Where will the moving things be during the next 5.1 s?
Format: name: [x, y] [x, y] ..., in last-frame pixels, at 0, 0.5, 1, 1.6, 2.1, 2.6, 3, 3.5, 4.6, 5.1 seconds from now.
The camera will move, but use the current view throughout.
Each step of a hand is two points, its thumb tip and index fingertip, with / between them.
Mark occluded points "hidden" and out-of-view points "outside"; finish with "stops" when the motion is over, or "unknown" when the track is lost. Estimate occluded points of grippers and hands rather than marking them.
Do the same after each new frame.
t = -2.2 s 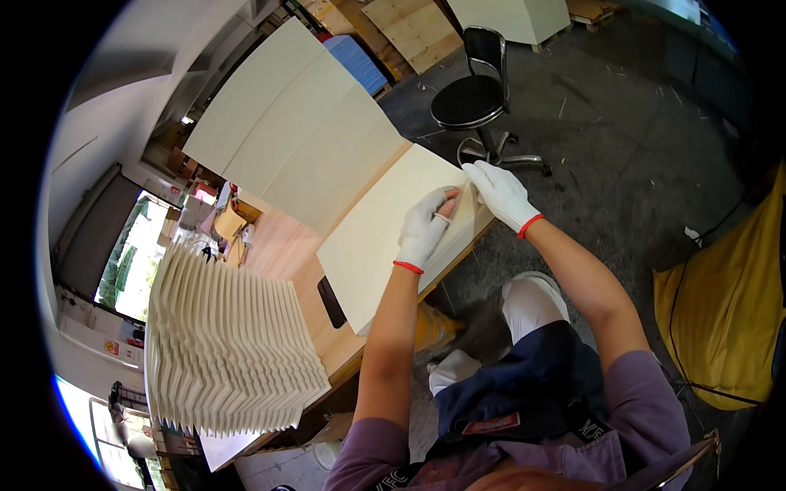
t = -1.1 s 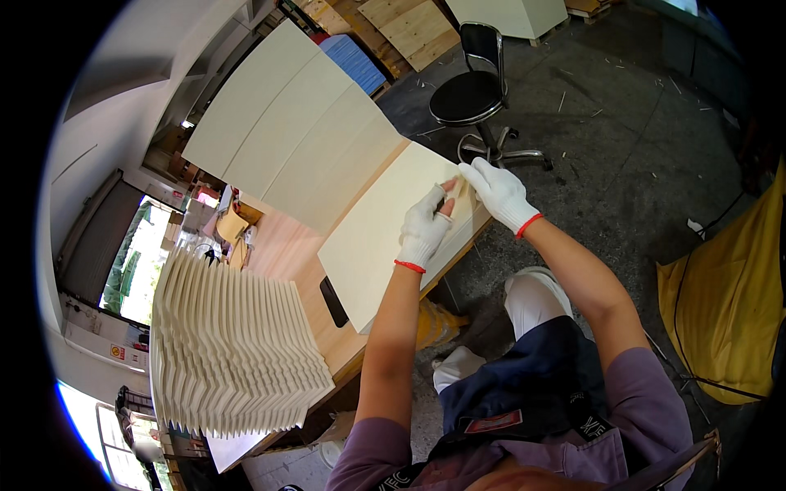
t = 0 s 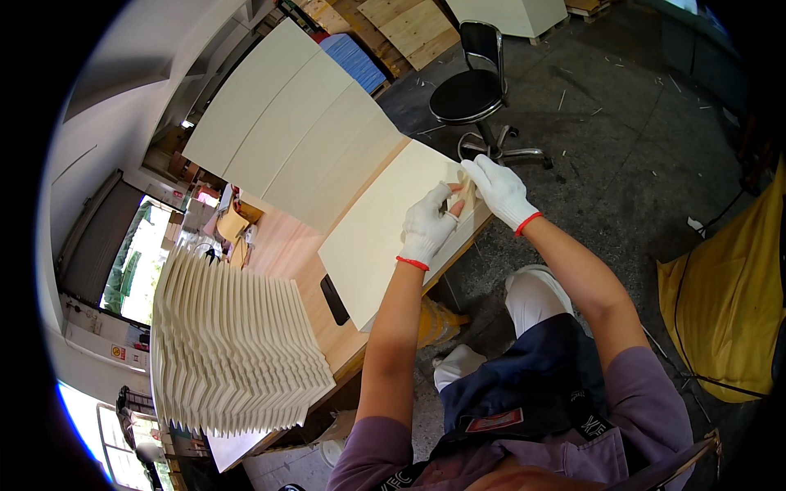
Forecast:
left hand: [459, 204]/[457, 185] [454, 189]/[449, 165] [466, 203]/[456, 183] [446, 201]/[455, 184] [461, 205]/[455, 187] [451, 196]/[454, 180] [466, 204]/[455, 193] [456, 198]/[458, 185] [460, 202]/[459, 188] [462, 207]/[459, 187]

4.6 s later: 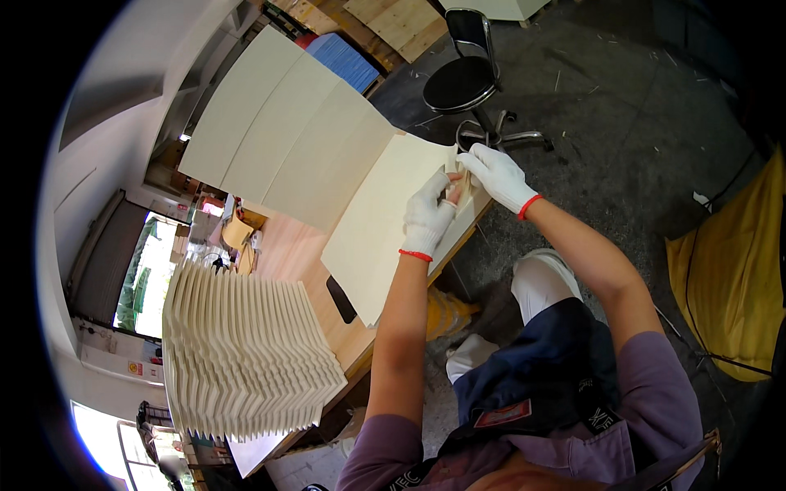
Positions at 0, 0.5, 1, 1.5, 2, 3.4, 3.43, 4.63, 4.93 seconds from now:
left hand: [457, 191]/[455, 177] [460, 197]/[455, 177] [450, 189]/[449, 161] [461, 194]/[454, 169] [447, 190]/[454, 179] stops

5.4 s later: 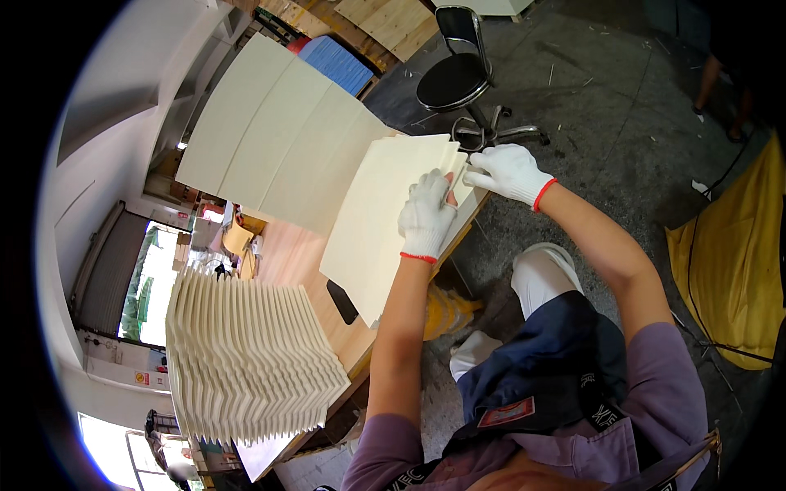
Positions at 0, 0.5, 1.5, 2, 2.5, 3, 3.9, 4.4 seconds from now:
bundle of cream paper sheets: [378, 220] [380, 218] [379, 218] [380, 218] [380, 217] [379, 217] [385, 214] [397, 206]
left hand: [449, 197]/[448, 181] [452, 192]/[450, 176] [451, 192]/[450, 176] [453, 192]/[452, 180] [454, 192]/[453, 176] [449, 189]/[452, 174] [447, 198]/[441, 174] [415, 302]/[427, 285]
right hand: [469, 176]/[481, 167] [460, 160]/[461, 164] [460, 161]/[464, 164] [461, 160]/[465, 164] [460, 160]/[469, 165] [460, 161]/[469, 166] [451, 162]/[443, 166] [437, 205]/[433, 204]

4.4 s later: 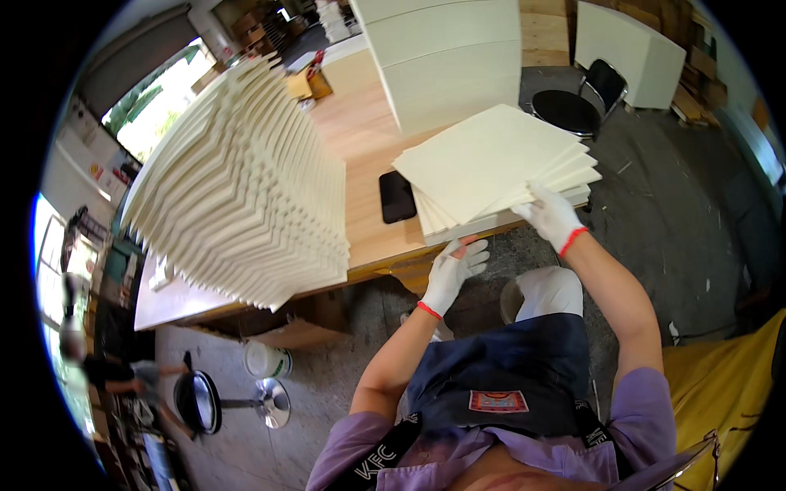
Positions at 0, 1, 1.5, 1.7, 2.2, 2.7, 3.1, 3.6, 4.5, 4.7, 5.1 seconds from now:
bundle of cream paper sheets: [489, 161] [155, 47] [171, 127] [178, 120] [165, 136] [198, 96] stops
left hand: [460, 244]/[475, 238] [125, 122]/[126, 114] [153, 128]/[158, 127] [151, 132]/[153, 132] [122, 187]/[140, 173] [522, 196]/[532, 180] [538, 180]/[541, 176] [545, 187]/[547, 176] stops
right hand: [534, 183]/[524, 180] [381, 134]/[350, 146] [470, 173]/[444, 176] [477, 177]/[452, 180] [498, 185]/[477, 191] [593, 179]/[590, 180] [564, 182]/[576, 182] [572, 166]/[565, 173] stops

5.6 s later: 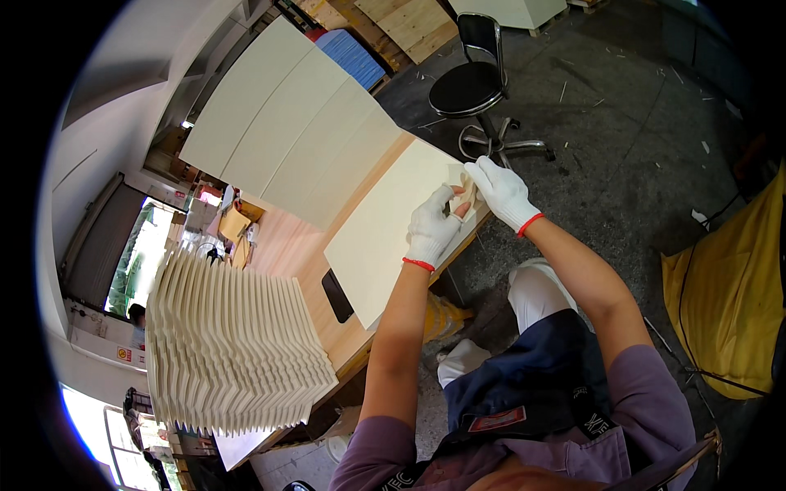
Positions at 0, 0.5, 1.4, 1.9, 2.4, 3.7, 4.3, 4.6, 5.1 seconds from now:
right hand: [471, 170]/[477, 174] [485, 188]/[500, 183] [474, 169]/[482, 178] [474, 171]/[482, 177] [472, 172]/[481, 176] [475, 170]/[483, 177] [477, 168]/[486, 176] [486, 184]/[500, 185] [469, 174]/[471, 175]

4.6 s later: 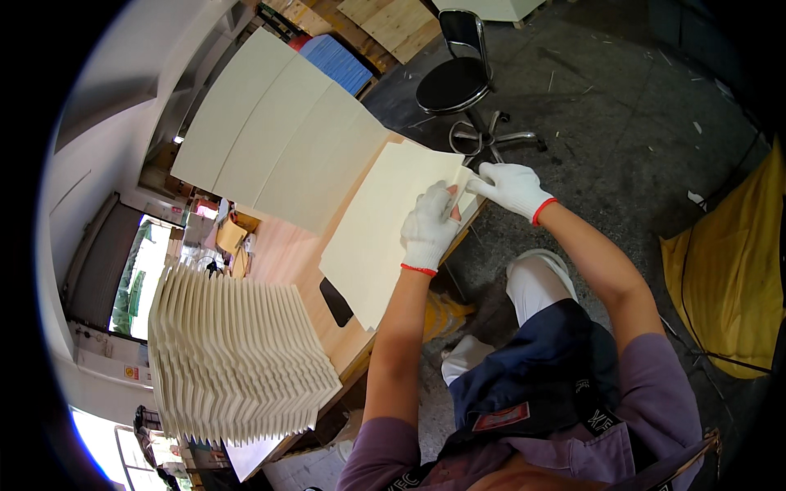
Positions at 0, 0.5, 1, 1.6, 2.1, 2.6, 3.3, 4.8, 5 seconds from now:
right hand: [475, 180]/[489, 180] [456, 171]/[459, 171] [462, 167]/[468, 172] [462, 168]/[468, 172] [460, 167]/[471, 175] [472, 184]/[492, 183] [463, 170]/[472, 176] [464, 169]/[464, 173] [463, 171]/[465, 174]

